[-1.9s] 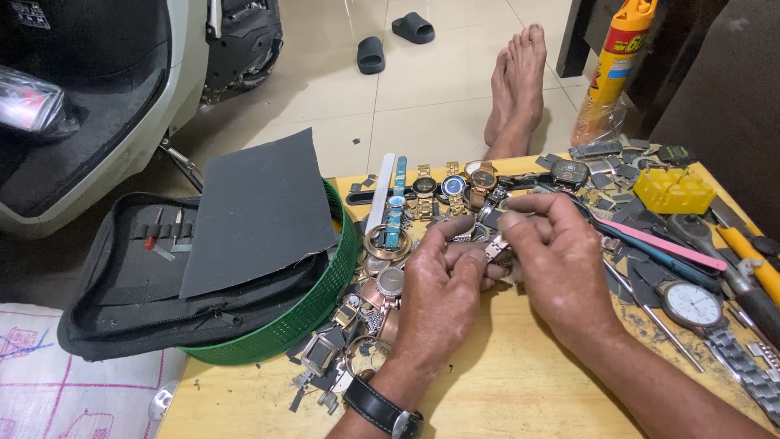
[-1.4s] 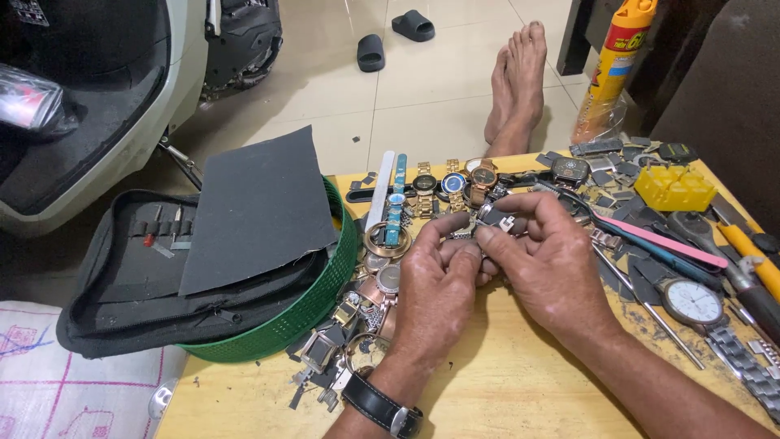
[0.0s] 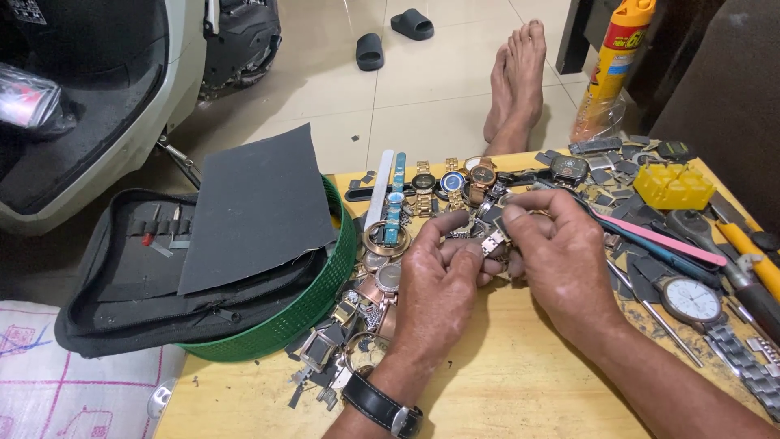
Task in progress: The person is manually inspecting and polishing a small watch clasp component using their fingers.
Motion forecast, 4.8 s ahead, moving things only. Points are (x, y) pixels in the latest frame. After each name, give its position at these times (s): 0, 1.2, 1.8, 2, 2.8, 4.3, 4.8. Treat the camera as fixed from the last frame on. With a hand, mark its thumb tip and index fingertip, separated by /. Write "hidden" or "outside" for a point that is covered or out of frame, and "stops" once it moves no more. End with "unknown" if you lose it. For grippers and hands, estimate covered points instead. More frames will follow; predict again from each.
right hand: (510, 219)/(510, 204) (507, 223)/(507, 198) (492, 231)/(503, 212) (505, 221)/(509, 208) (494, 234)/(504, 202) (491, 235)/(502, 207) (506, 223)/(502, 211)

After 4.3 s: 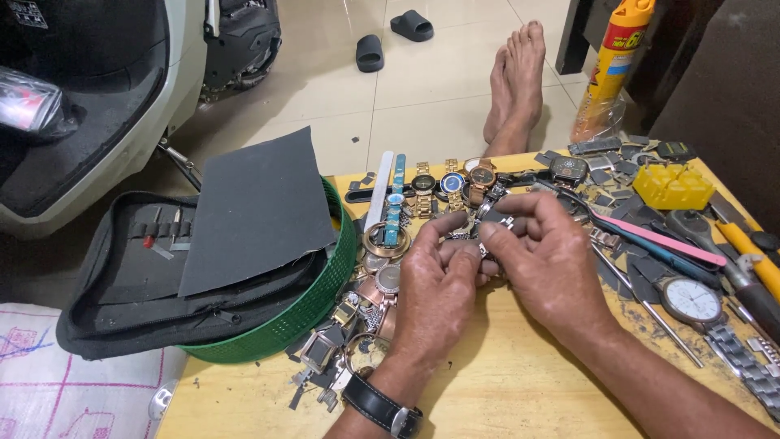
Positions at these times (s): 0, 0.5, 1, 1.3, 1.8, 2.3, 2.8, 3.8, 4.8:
left hand: (476, 252)/(464, 212) (475, 254)/(461, 215) (476, 254)/(462, 210) (478, 254)/(464, 213) (473, 250)/(464, 213) (475, 253)/(467, 215) (479, 243)/(471, 231) (482, 249)/(498, 227) (483, 264)/(469, 206)
right hand: (489, 236)/(500, 208) (504, 224)/(499, 211) (492, 238)/(503, 203) (492, 234)/(505, 200) (485, 244)/(498, 203) (510, 221)/(508, 208) (492, 236)/(502, 205) (489, 234)/(492, 222) (494, 234)/(494, 217)

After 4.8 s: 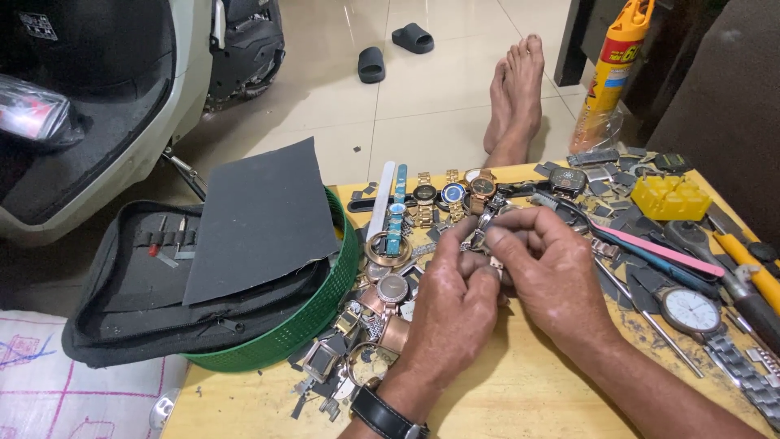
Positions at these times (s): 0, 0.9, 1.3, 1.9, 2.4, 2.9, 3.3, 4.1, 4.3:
silver metal watch bracelet with clasp: (489, 257) (490, 256) (489, 256) (493, 252) (477, 248) (484, 252) (489, 253) (476, 248) (484, 252)
right hand: (495, 243)/(495, 227) (502, 235)/(498, 221) (497, 242)/(504, 214) (511, 231)/(515, 210) (493, 247)/(505, 212) (501, 240)/(511, 213) (505, 233)/(510, 211) (499, 243)/(504, 210) (500, 238)/(508, 212)

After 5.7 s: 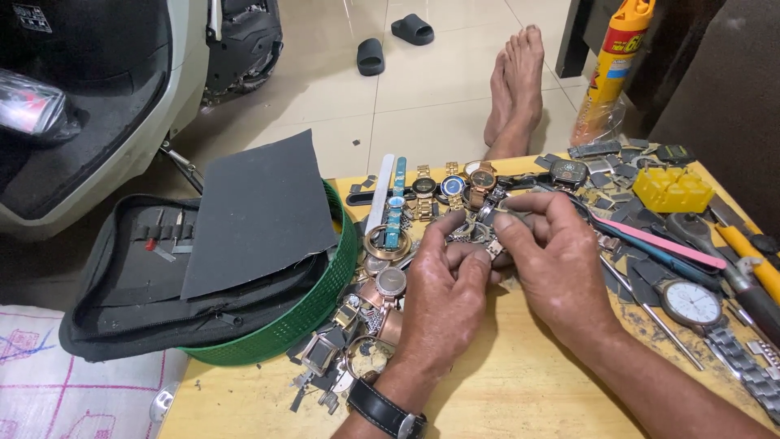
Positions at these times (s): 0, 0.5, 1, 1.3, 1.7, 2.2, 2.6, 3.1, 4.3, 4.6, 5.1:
right hand: (502, 226)/(506, 205) (494, 240)/(497, 216) (502, 226)/(509, 207) (495, 236)/(506, 207) (497, 233)/(507, 204) (506, 224)/(510, 207) (493, 238)/(502, 207) (508, 221)/(507, 206) (497, 234)/(499, 220) (503, 229)/(507, 208) (503, 228)/(511, 209)

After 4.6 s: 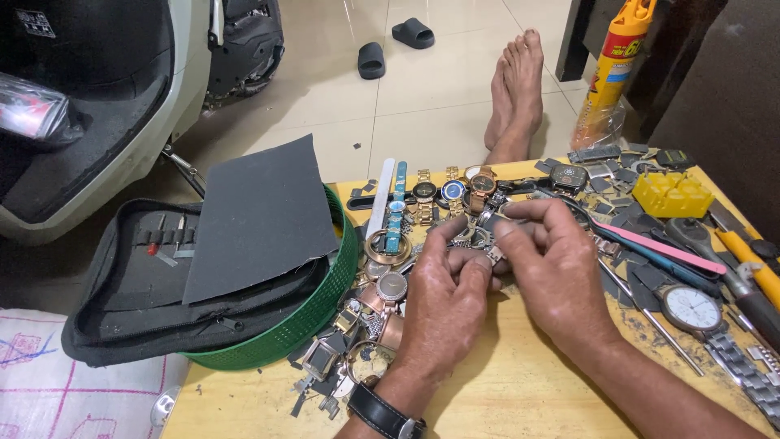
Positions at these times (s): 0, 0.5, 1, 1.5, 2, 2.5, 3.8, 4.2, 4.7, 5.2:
silver metal watch bracelet with clasp: (487, 251) (490, 252) (486, 252) (477, 248) (496, 254) (472, 246) (494, 251) (478, 249) (495, 256) (491, 253)
right hand: (503, 235)/(507, 214) (503, 234)/(511, 214) (499, 236)/(501, 225) (493, 246)/(508, 211) (509, 226)/(512, 213) (488, 247)/(508, 210) (516, 228)/(516, 211) (495, 245)/(509, 208) (502, 231)/(513, 211) (500, 235)/(500, 226)

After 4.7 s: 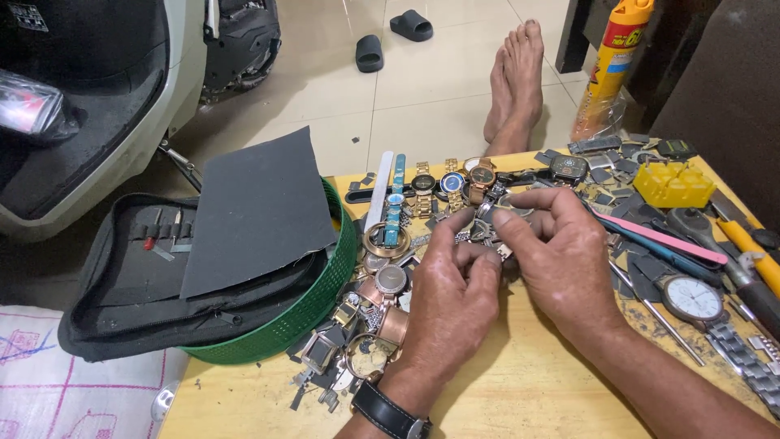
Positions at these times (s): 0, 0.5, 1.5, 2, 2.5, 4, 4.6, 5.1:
silver metal watch bracelet with clasp: (496, 249) (492, 246) (489, 245) (507, 244) (475, 242) (485, 252) (489, 244) (498, 247)
left hand: (489, 263)/(468, 210) (482, 257)/(454, 209) (490, 255)/(494, 240) (496, 255)/(497, 250) (470, 242)/(469, 231) (488, 267)/(459, 206) (491, 260)/(493, 238) (498, 270)/(489, 229)
right hand: (504, 224)/(514, 203) (501, 227)/(502, 219) (497, 233)/(514, 200) (521, 213)/(520, 204) (488, 242)/(485, 228) (491, 241)/(497, 215) (497, 233)/(491, 223) (508, 230)/(506, 211)

